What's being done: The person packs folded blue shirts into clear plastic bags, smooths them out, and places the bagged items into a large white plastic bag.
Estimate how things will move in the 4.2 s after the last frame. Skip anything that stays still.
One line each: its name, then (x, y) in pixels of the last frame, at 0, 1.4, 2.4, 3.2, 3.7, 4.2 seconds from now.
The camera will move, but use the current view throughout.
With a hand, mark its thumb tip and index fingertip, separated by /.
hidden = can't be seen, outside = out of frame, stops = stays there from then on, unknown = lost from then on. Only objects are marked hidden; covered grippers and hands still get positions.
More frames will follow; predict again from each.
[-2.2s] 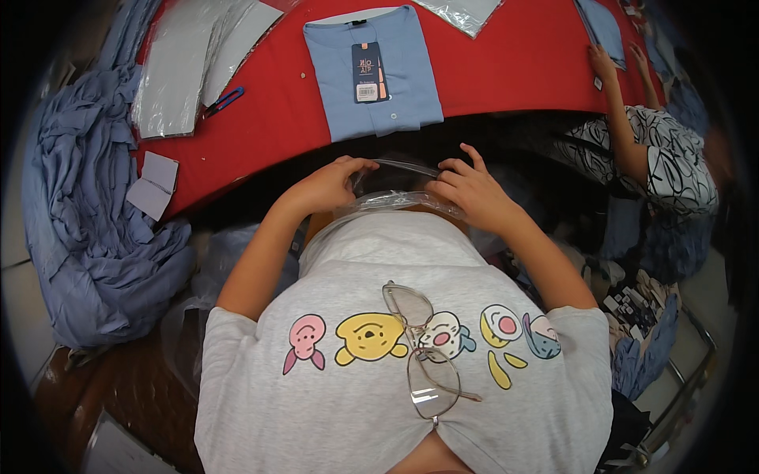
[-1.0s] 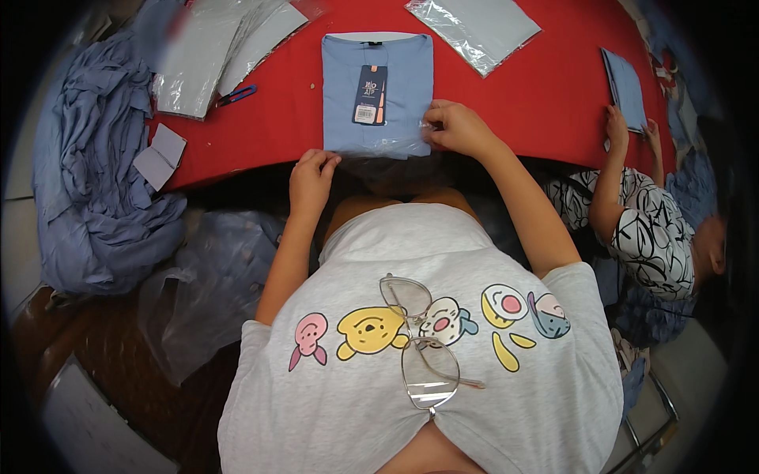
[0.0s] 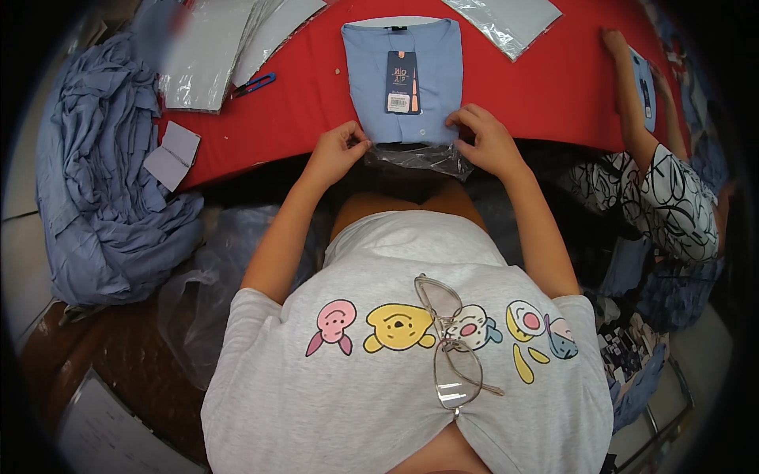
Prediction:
folded blue shirt with tag: (404, 83) (408, 79) (402, 74) (399, 66) (402, 64) (400, 58)
clear plastic shirt bag: (415, 164) (409, 156) (408, 148) (411, 135) (417, 136) (422, 130)
left hand: (365, 143)/(360, 146) (364, 112)/(356, 108) (364, 100)/(358, 101) (358, 81)/(353, 78) (375, 79)/(366, 74) (379, 60)/(364, 41)
right hand: (457, 142)/(454, 130) (445, 165)/(456, 135) (460, 98)/(464, 94) (457, 76)/(456, 69) (469, 84)/(470, 84) (457, 75)/(458, 69)

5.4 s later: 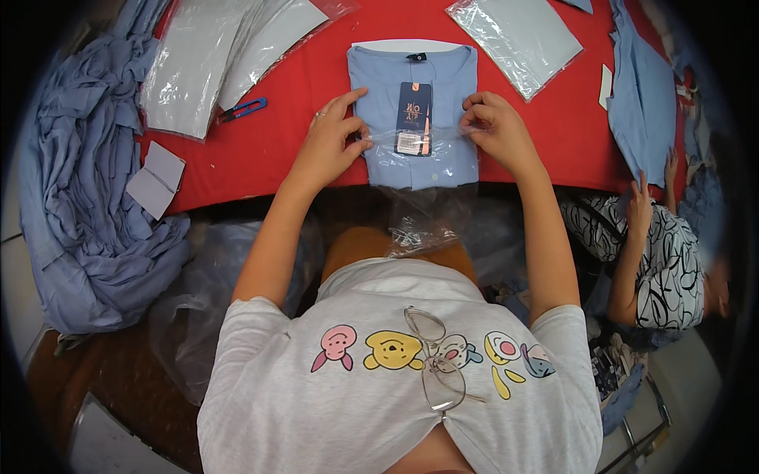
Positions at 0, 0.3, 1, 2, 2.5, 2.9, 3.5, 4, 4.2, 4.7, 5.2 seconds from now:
folded blue shirt with tag: (415, 115) (418, 115) (417, 110) (418, 104) (414, 137) (414, 137) (411, 145) (412, 138) (413, 136) (417, 133) (422, 156)
clear plastic shirt bag: (425, 187) (425, 185) (421, 184) (414, 170) (418, 195) (414, 203) (402, 206) (398, 206) (402, 203) (419, 196) (431, 201)
left hand: (367, 144)/(361, 135) (363, 127)/(364, 120) (360, 121)/(348, 110) (380, 136)/(371, 128) (357, 140)/(347, 124) (366, 184)/(370, 169) (367, 157)/(367, 152) (366, 155)/(364, 150) (366, 153)/(362, 148) (376, 128)/(380, 105) (465, 107)/(464, 81)
right hand: (470, 131)/(469, 122) (471, 121)/(473, 113) (475, 114)/(479, 106) (407, 47)/(422, 14) (378, 78)/(391, 55) (377, 78)/(395, 60) (402, 83)/(409, 59) (463, 196)/(466, 181) (467, 187)/(470, 181) (471, 160)/(473, 154) (465, 143)/(465, 136)

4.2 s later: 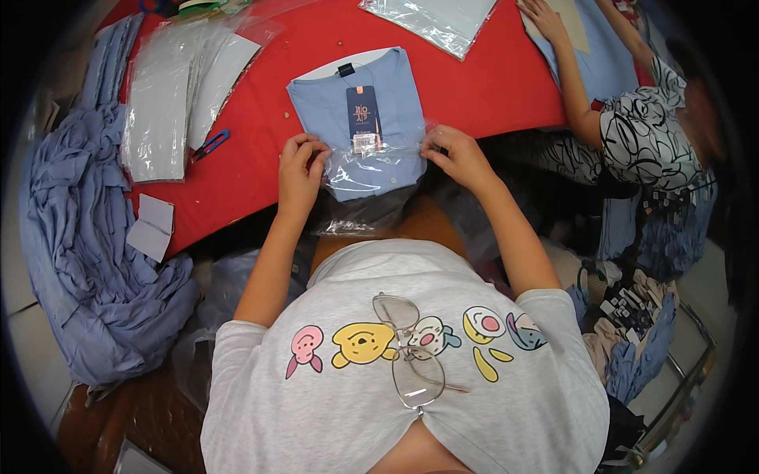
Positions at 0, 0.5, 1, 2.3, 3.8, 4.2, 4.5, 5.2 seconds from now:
folded blue shirt with tag: (362, 124) (361, 118) (375, 139) (371, 134) (357, 67) (367, 73) (368, 59) (366, 63)
clear plastic shirt bag: (370, 187) (382, 174) (397, 178) (377, 149) (355, 69) (366, 77) stops
left hand: (325, 152)/(321, 149) (323, 126)/(320, 105) (399, 83)/(391, 62) (325, 94)/(317, 92) (384, 130)/(388, 92) (395, 139)/(410, 89) (383, 124)/(396, 87) (361, 176)/(359, 162)
right hand: (427, 155)/(428, 148) (422, 128)/(423, 123) (411, 115)/(409, 109) (405, 84)/(399, 71) (410, 128)/(403, 137) (414, 144)/(407, 151) (416, 148)/(410, 156) (447, 134)/(452, 119)

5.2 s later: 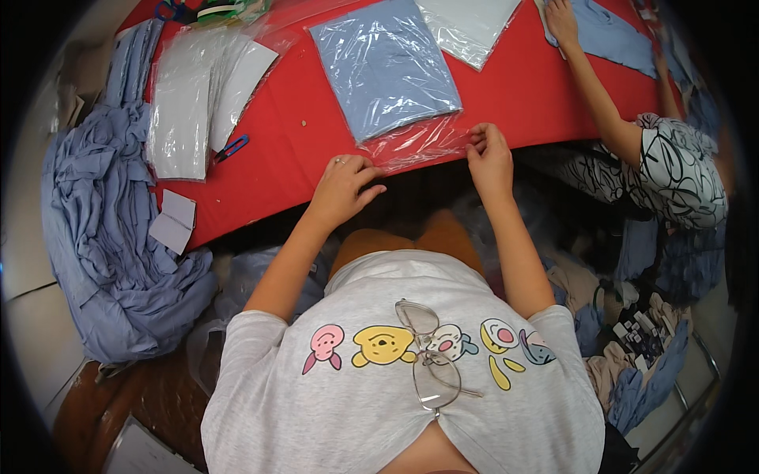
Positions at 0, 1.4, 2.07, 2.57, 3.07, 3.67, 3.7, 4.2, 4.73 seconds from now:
folded blue shirt with tag: (385, 69) (384, 74) (389, 75) (388, 70) (391, 79) (391, 86) (390, 87) (390, 88) (386, 82)
left hand: (378, 184)/(376, 171) (436, 134)/(438, 89) (415, 135)/(429, 102) (402, 101)/(397, 83) (398, 65)/(384, 33) (368, 174)/(387, 140) (369, 172)/(388, 140) (379, 170)/(391, 144) (362, 115)/(370, 119)
right hand: (469, 145)/(475, 130) (394, 199)/(390, 196) (448, 164)/(426, 149) (447, 115)/(441, 76) (379, 61)/(377, 26) (470, 150)/(437, 130) (467, 149)/(436, 130) (456, 146)/(437, 128) (442, 98)/(438, 104)

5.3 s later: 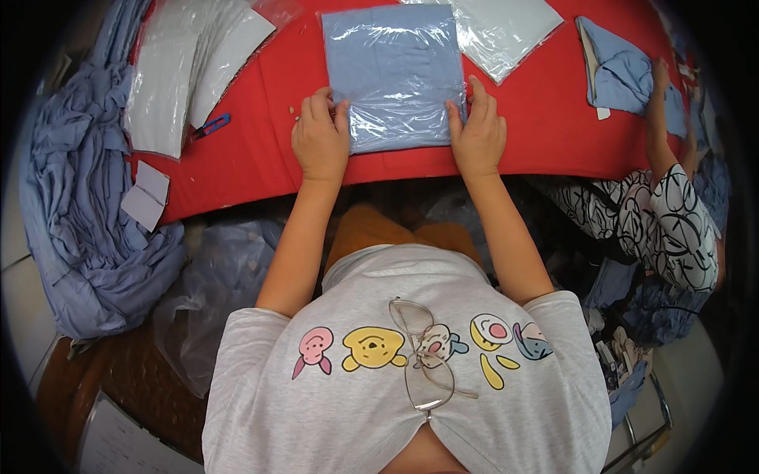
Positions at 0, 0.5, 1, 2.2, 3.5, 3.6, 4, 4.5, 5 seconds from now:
folded blue shirt with tag: (395, 78) (392, 71) (390, 70) (385, 70) (425, 299) (406, 314) (424, 293) (534, 337) (511, 310)
clear plastic shirt bag: (395, 79) (392, 71) (390, 71) (384, 70) (424, 298) (405, 314) (422, 291) (534, 337) (511, 309)
large white plastic bag: (457, 219) (457, 219) (457, 219) (457, 219) (457, 219) (457, 219) (505, 285) (566, 360) (566, 345)
left hand: (345, 104)/(332, 94) (421, 110)/(421, 72) (399, 104)/(384, 59) (393, 46)/(386, 11) (454, 256)/(453, 249) (412, 257)/(421, 246) (479, 254)/(498, 258) (593, 308)/(608, 336) (586, 336)/(613, 351)
right hand: (450, 103)/(471, 80) (422, 111)/(445, 69) (397, 108)/(411, 63) (440, 93)/(476, 94) (414, 328)/(410, 323) (396, 338)/(393, 334) (398, 329)/(419, 322) (515, 354)/(534, 354) (515, 336)/(513, 331)

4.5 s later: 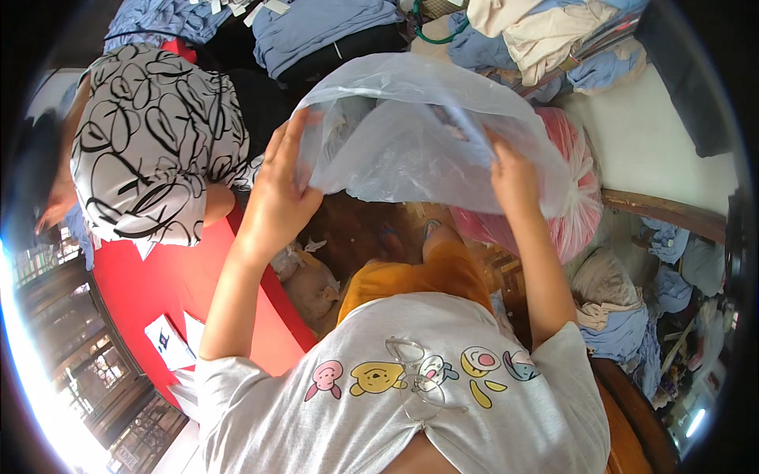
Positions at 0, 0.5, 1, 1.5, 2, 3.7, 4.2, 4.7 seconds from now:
folded blue shirt with tag: (463, 122) (430, 194) (399, 116) hidden hidden hidden hidden hidden
clear plastic shirt bag: (463, 122) (430, 194) (399, 116) hidden hidden hidden hidden hidden
large white plastic bag: (421, 133) (409, 148) (399, 89) (360, 99) hidden hidden hidden hidden
left hand: (303, 180)/(310, 103) (327, 194)/(302, 92) outside (333, 327)/(306, 298) (402, 446)/(391, 443) unknown
right hand: (496, 159)/(483, 125) (456, 191)/(457, 184) (446, 104)/(448, 82) (406, 77)/(426, 82) (296, 472)/(297, 465) (272, 470)/(268, 466) (285, 463)/(286, 459) outside/(451, 467)

